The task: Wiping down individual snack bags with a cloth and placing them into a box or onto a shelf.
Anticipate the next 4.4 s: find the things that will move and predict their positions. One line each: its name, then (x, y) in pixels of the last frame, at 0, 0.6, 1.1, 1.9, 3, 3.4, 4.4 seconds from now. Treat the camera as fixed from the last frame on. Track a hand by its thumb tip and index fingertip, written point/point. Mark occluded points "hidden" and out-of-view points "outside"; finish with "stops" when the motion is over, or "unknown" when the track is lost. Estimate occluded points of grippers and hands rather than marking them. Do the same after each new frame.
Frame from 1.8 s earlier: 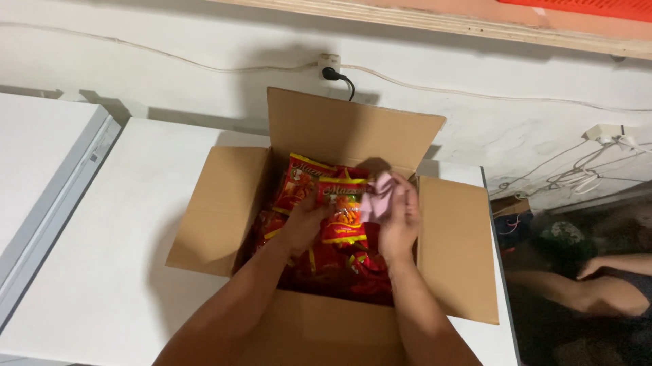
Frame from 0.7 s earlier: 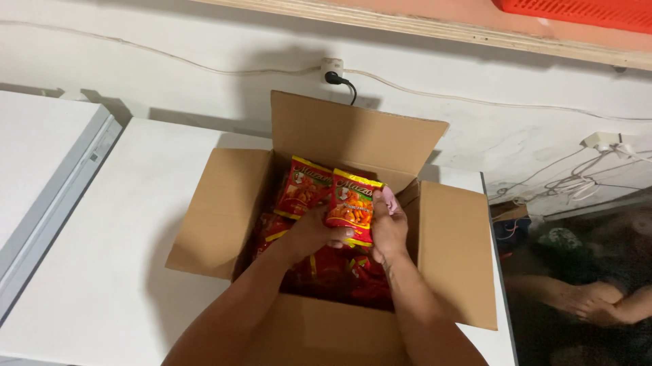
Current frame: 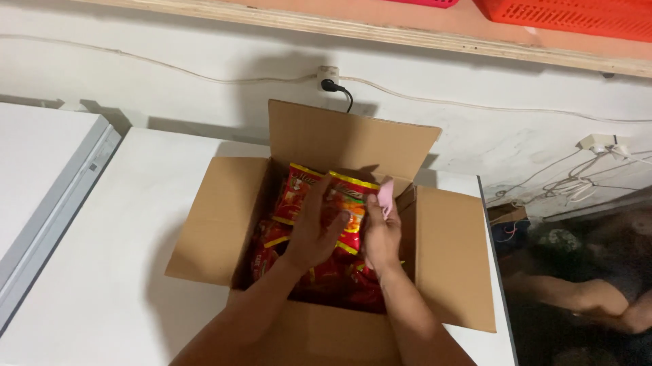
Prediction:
pink cloth: (386, 196) (334, 200) (305, 210) (302, 205) (380, 206) (385, 215) (362, 215)
red and yellow snack bag: (348, 210) (329, 201) (323, 204) (316, 202) (343, 210) (348, 219) (347, 224)
left hand: (341, 213)/(323, 182) (321, 207)/(340, 204) (302, 198)/(337, 202) (290, 195)/(323, 190) (328, 201)/(321, 184) (336, 208)/(336, 212) (334, 210)/(337, 206)
right hand: (373, 201)/(365, 196) (326, 210)/(337, 181) (307, 236)/(314, 210) (304, 233)/(315, 196) (357, 208)/(357, 197) (366, 212)/(362, 208) (361, 224)/(357, 190)

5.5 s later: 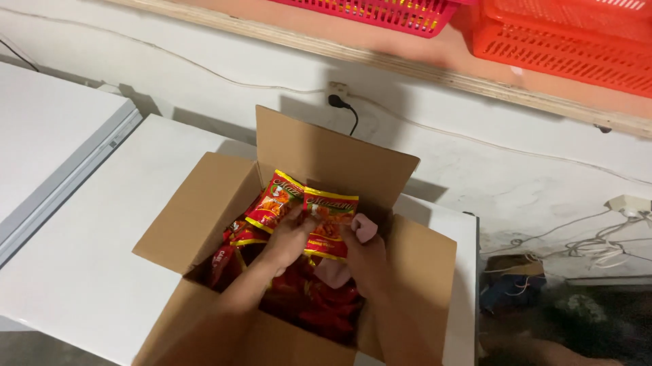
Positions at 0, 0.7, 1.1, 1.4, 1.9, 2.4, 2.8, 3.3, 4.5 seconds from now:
pink cloth: (351, 244) (581, 100) outside outside outside (511, 12) outside (520, 94) (440, 219)
red and yellow snack bag: (328, 223) (585, 28) outside outside outside outside outside outside hidden
left hand: (314, 217)/(318, 209) (498, 60)/(482, 11) (547, 27)/outside (517, 40)/outside (513, 42)/outside (512, 48)/outside (509, 43)/outside (478, 94)/(506, 50) (400, 243)/(391, 220)
right hand: (344, 226)/(350, 235) (577, 55)/(571, 50) outside outside outside/(487, 11) (516, 6)/(495, 7) outside (495, 102)/(523, 73) (444, 215)/(427, 219)

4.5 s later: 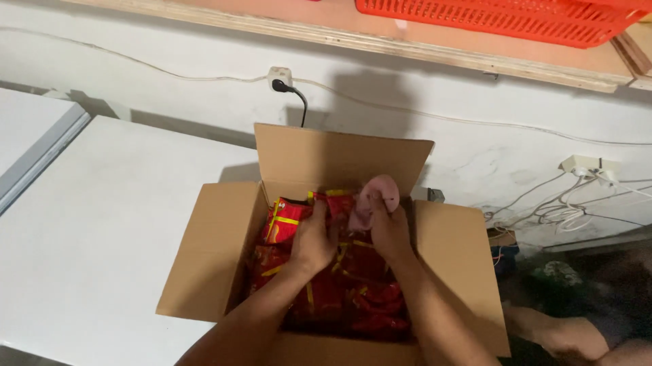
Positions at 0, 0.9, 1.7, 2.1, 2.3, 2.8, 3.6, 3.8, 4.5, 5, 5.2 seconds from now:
pink cloth: (375, 199) (345, 200) (348, 201) (366, 206) (362, 207) (362, 197) hidden hidden hidden hidden hidden
red and yellow snack bag: (334, 208) (334, 223) (329, 224) (331, 228) (331, 224) (332, 217) (325, 221) (329, 232) stops
left hand: (342, 225)/(334, 204) (333, 237)/(336, 216) (317, 230)/(336, 213) (306, 196)/(343, 208) (327, 216)/(337, 227) (311, 204)/(328, 201) (308, 201)/(312, 203) (320, 218)/(310, 190) (313, 238)/(315, 241) (309, 246)/(311, 238) (304, 242)/(311, 237)
right hand: (376, 194)/(365, 200) (344, 217)/(351, 191) (345, 208)/(350, 183) (358, 209)/(360, 194) (359, 212)/(367, 202) (367, 208)/(373, 206) (355, 222)/(344, 212) (354, 230)/(364, 226) (341, 250)/(345, 241) (346, 248)/(348, 239) (347, 246)/(348, 241)

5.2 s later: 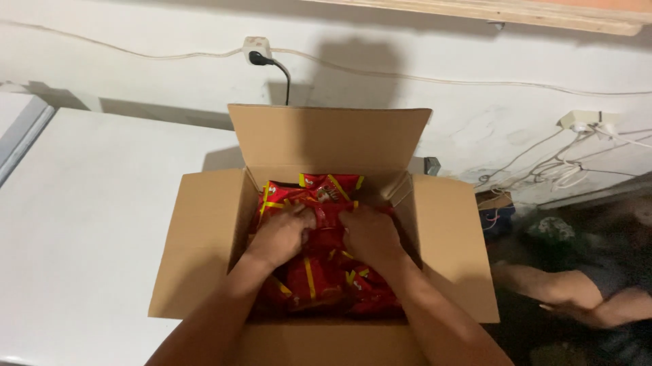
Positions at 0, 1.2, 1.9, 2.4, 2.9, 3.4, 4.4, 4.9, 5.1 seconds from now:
pink cloth: hidden (315, 207) (338, 236) (353, 255) (394, 252) (517, 82) outside outside outside
red and yellow snack bag: (328, 219) (310, 221) (315, 214) (341, 213) (358, 213) outside outside stops
left hand: (303, 230)/(310, 224) (301, 211)/(305, 206) (296, 203)/(297, 195) (332, 225)/(332, 218) (354, 209)/(354, 202) outside outside outside outside
right hand: (348, 232)/(348, 226) (327, 222)/(315, 210) (321, 233)/(319, 199) (352, 205)/(339, 214) (386, 198)/(370, 208) (553, 4)/(523, 22) outside outside outside

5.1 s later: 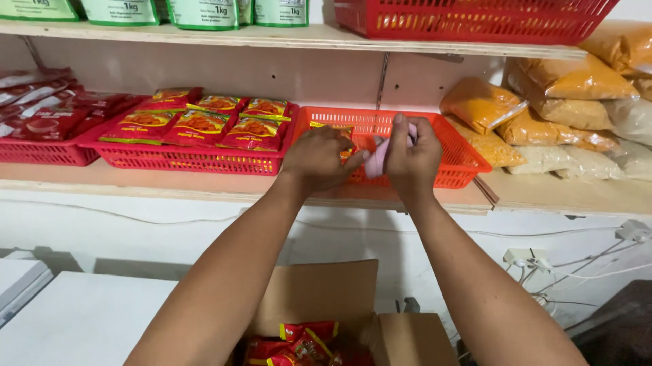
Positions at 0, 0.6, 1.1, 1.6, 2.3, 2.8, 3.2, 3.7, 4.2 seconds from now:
pink cloth: (385, 153) (323, 337) (324, 343) (293, 327) (330, 324) (329, 311) (307, 317) (258, 345) (292, 310)
red and yellow snack bag: hidden hidden outside (292, 363) (299, 346) (294, 339) (297, 354) (265, 346) (277, 357)
left hand: (365, 161)/(344, 166) (297, 343)/(291, 331) (288, 355)/(292, 343) (282, 341)/(302, 341) (278, 340)/(273, 315) (292, 358)/(295, 350) outside/(304, 353) (248, 329)/(275, 328) (269, 336)/(286, 333)
right hand: (398, 117)/(392, 127) (314, 336)/(322, 330) (308, 351)/(313, 352) (294, 328)/(292, 319) (331, 320)/(305, 318) (326, 314)/(330, 311) (314, 314)/(311, 298) outside/(266, 338) (290, 328)/(297, 306)

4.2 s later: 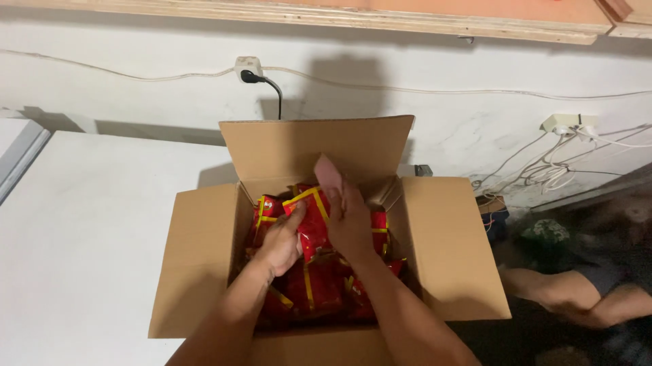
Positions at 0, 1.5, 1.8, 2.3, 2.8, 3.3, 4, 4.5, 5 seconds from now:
pink cloth: (328, 177) hidden (345, 254) (387, 232) outside outside outside outside (341, 232)
red and yellow snack bag: (311, 223) (327, 217) (333, 217) (365, 186) outside outside outside stops
left hand: (300, 203)/(316, 201) (302, 201)/(324, 209) (320, 207)/(327, 213) (351, 188)/(351, 178) outside outside outside outside (301, 224)/(281, 200)
right hand: (326, 195)/(333, 174) (341, 203)/(335, 206) (349, 199)/(342, 202) (388, 178)/(373, 181) outside outside outside outside (333, 213)/(338, 208)

